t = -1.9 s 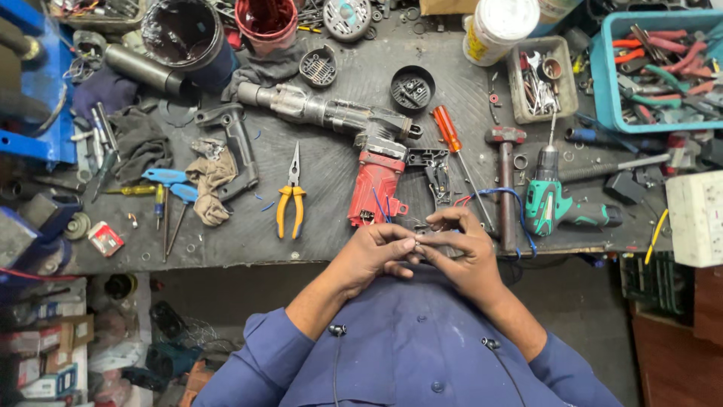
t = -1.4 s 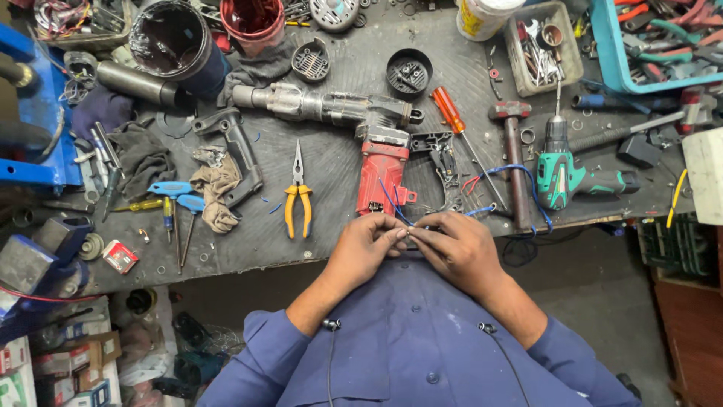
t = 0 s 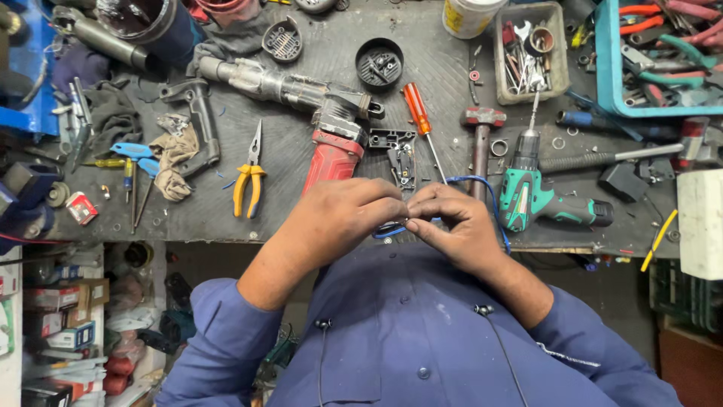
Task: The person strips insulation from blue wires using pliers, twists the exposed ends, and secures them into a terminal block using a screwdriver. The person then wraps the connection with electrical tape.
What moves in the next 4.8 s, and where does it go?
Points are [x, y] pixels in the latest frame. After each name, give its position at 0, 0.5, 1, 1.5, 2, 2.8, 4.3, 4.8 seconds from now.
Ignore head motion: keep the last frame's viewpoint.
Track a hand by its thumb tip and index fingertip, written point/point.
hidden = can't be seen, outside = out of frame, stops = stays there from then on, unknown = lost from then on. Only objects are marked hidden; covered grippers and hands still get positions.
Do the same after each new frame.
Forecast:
short blue wire: [390, 231] [394, 228] [397, 225] [395, 207] [402, 209] [412, 212] [403, 202] [408, 220]
thin black wire: [407, 220] [407, 207] [403, 215] [402, 221] [409, 225] [419, 232] hidden hidden
left hand: [386, 219]/[397, 209] [398, 209]/[396, 195] [392, 227]/[398, 212] [395, 233]/[392, 221] [403, 228]/[396, 214] [411, 244]/[408, 230] [397, 215]/[397, 203] [404, 224]/[406, 212]
right hand: [412, 227]/[410, 216] [416, 213]/[409, 211] [409, 223]/[409, 216] [407, 229]/[409, 217] [408, 232]/[408, 219] [418, 238]/[427, 230] [417, 218]/[418, 197] [415, 227]/[421, 218]

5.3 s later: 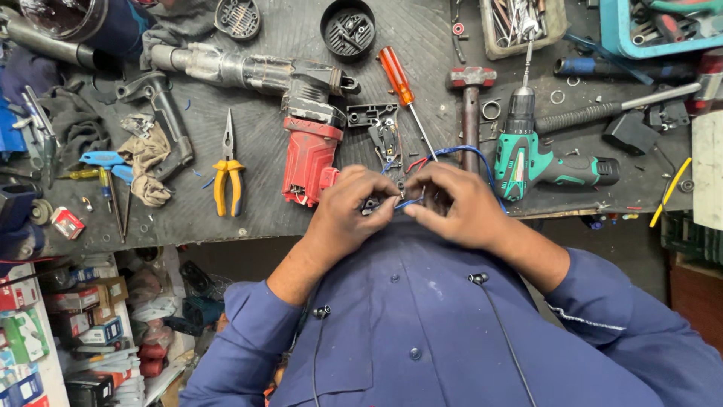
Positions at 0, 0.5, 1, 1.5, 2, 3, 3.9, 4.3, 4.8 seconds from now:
short blue wire: [401, 203] [396, 203] [389, 176] [397, 207] [370, 173] [399, 203] [408, 200] [377, 158] [397, 175]
left hand: [394, 202]/[390, 190] [391, 208]/[393, 194] [395, 213]/[395, 204] [394, 212]/[396, 200] [394, 210]/[393, 205] [405, 217]/[397, 201] [405, 203]/[402, 195] [403, 202]/[405, 191] [395, 189]/[390, 181]
right hand: [410, 211]/[412, 185] [414, 204]/[410, 190] [410, 211]/[412, 216] [417, 212]/[412, 197] [406, 205]/[410, 206] [426, 206]/[414, 192] [417, 200]/[413, 184] [418, 185]/[427, 195] [409, 165]/[412, 156]

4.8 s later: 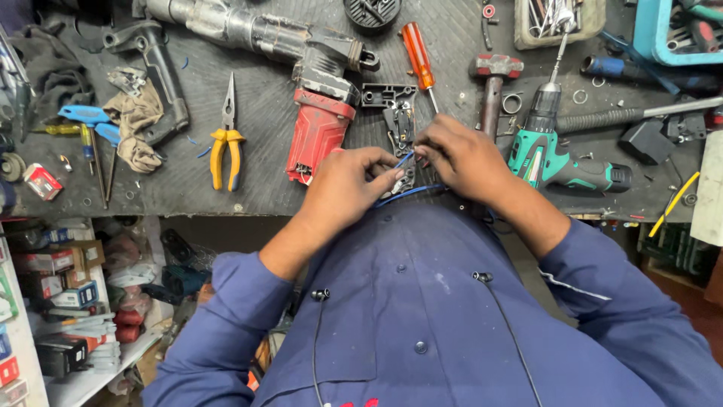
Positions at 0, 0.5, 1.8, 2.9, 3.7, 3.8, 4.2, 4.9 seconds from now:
orange-handled screwdriver: [425, 78] [425, 78] [491, 106] [478, 115] [477, 126] [480, 128] [485, 123] [465, 109]
left hand: [400, 175]/[395, 167] [392, 157]/[378, 165] [396, 159]/[383, 166] [400, 170]/[388, 172] stops
right hand: [417, 152]/[420, 142] [420, 112]/[437, 103] [453, 119]/[453, 104] [442, 127]/[445, 94] [431, 133]/[445, 121] [422, 138]/[440, 115] [433, 132]/[425, 111] [422, 119]/[436, 115]

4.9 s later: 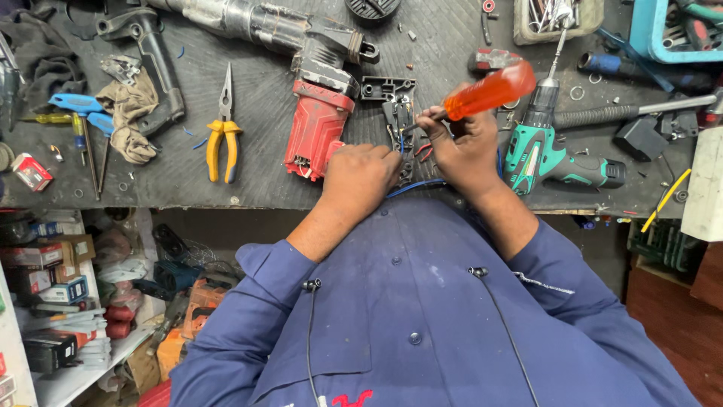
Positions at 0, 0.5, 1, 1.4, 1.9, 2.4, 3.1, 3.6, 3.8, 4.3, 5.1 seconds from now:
orange-handled screwdriver: [463, 104] [485, 118] [472, 108] [472, 106] [453, 103] [470, 131] [475, 120] [469, 132] [474, 134] [467, 120] [557, 164]
left hand: [399, 169]/[388, 169] [401, 161]/[389, 156] [395, 169]/[401, 138] [395, 171]/[399, 141] [389, 165]/[402, 136] [385, 167]/[397, 139] [388, 164]/[397, 139] [391, 157]/[389, 137] [391, 154]/[390, 140] [392, 159]/[393, 139] [398, 163]/[393, 152]
right hand: [420, 114]/[435, 110] [525, 163]/[541, 60] [532, 97]/[519, 124] [516, 85]/[484, 85] [491, 79]/[484, 114] [493, 142]/[473, 118] [523, 98]/[484, 102] [486, 116]/[456, 117] [501, 131]/[485, 151] [499, 108]/[477, 130] [550, 181]/[527, 164]

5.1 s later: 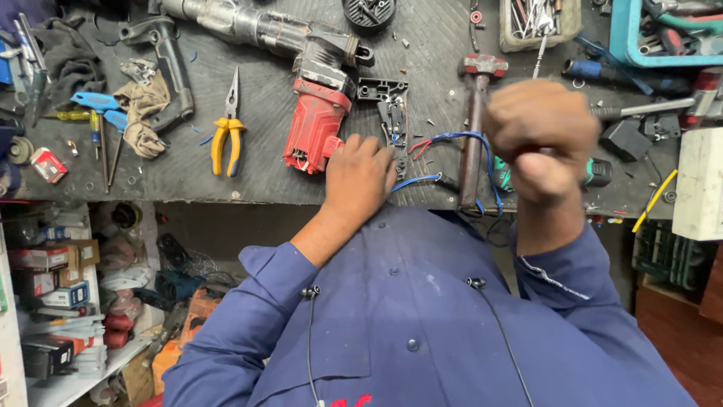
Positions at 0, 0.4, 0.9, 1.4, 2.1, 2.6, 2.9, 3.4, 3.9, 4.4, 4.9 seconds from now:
orange-handled screwdriver: [531, 141] [444, 99] stops
yellow-handled needle-nose pliers: [229, 124] [229, 124] [229, 124] [229, 124] [229, 124] [229, 124] [229, 124] [245, 123] [264, 169] [285, 192] [293, 196]
thin black wire: hidden hidden hidden hidden hidden [368, 204] [323, 199] [316, 188] [324, 190] [324, 202] [324, 201]
left hand: [395, 166]/[391, 155] [370, 167]/[384, 141] [351, 136]/[341, 84] [310, 174]/[313, 156] [385, 182]/[391, 176] [360, 190]/[358, 180] [318, 198]/[316, 188] [264, 150]/[245, 126] [289, 180]/[293, 162] [285, 201]/[285, 150] [297, 211]/[302, 179]
right hand: [528, 162]/[510, 153] [421, 155]/[423, 136] [392, 172]/[389, 153] [405, 179]/[409, 172] [428, 162]/[425, 159] [441, 175]/[467, 164] [327, 208]/[326, 185] [324, 201]/[319, 189] [329, 196]/[331, 192] [333, 207]/[330, 200] [327, 204]/[320, 192]

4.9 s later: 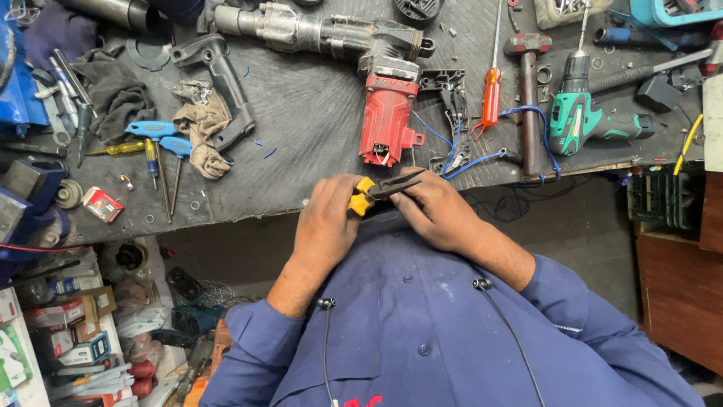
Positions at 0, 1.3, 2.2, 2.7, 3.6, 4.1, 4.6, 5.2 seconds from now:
yellow-handled needle-nose pliers: [366, 196] [285, 112] stops
long blue wire: [530, 107] [530, 107] [519, 115] [511, 116] [514, 115] [517, 113] [515, 114] [511, 114]
thin black wire: [390, 197] [409, 175] [435, 133] [458, 147] [456, 152] [455, 162] [469, 165] [467, 162]
left hand: [354, 214]/[359, 180] [401, 187]/[397, 147] [426, 149]/[428, 132] [451, 156]/[452, 141] [457, 157]/[456, 143] [454, 165]/[451, 161] [463, 174]/[459, 167] [465, 169]/[473, 175]
right hand: [394, 199]/[384, 189] [419, 180]/[413, 168] [454, 158]/[455, 153] [458, 158]/[451, 154] [454, 166]/[453, 160] [473, 169]/[472, 159] [472, 168]/[479, 163] [468, 159]/[468, 165]

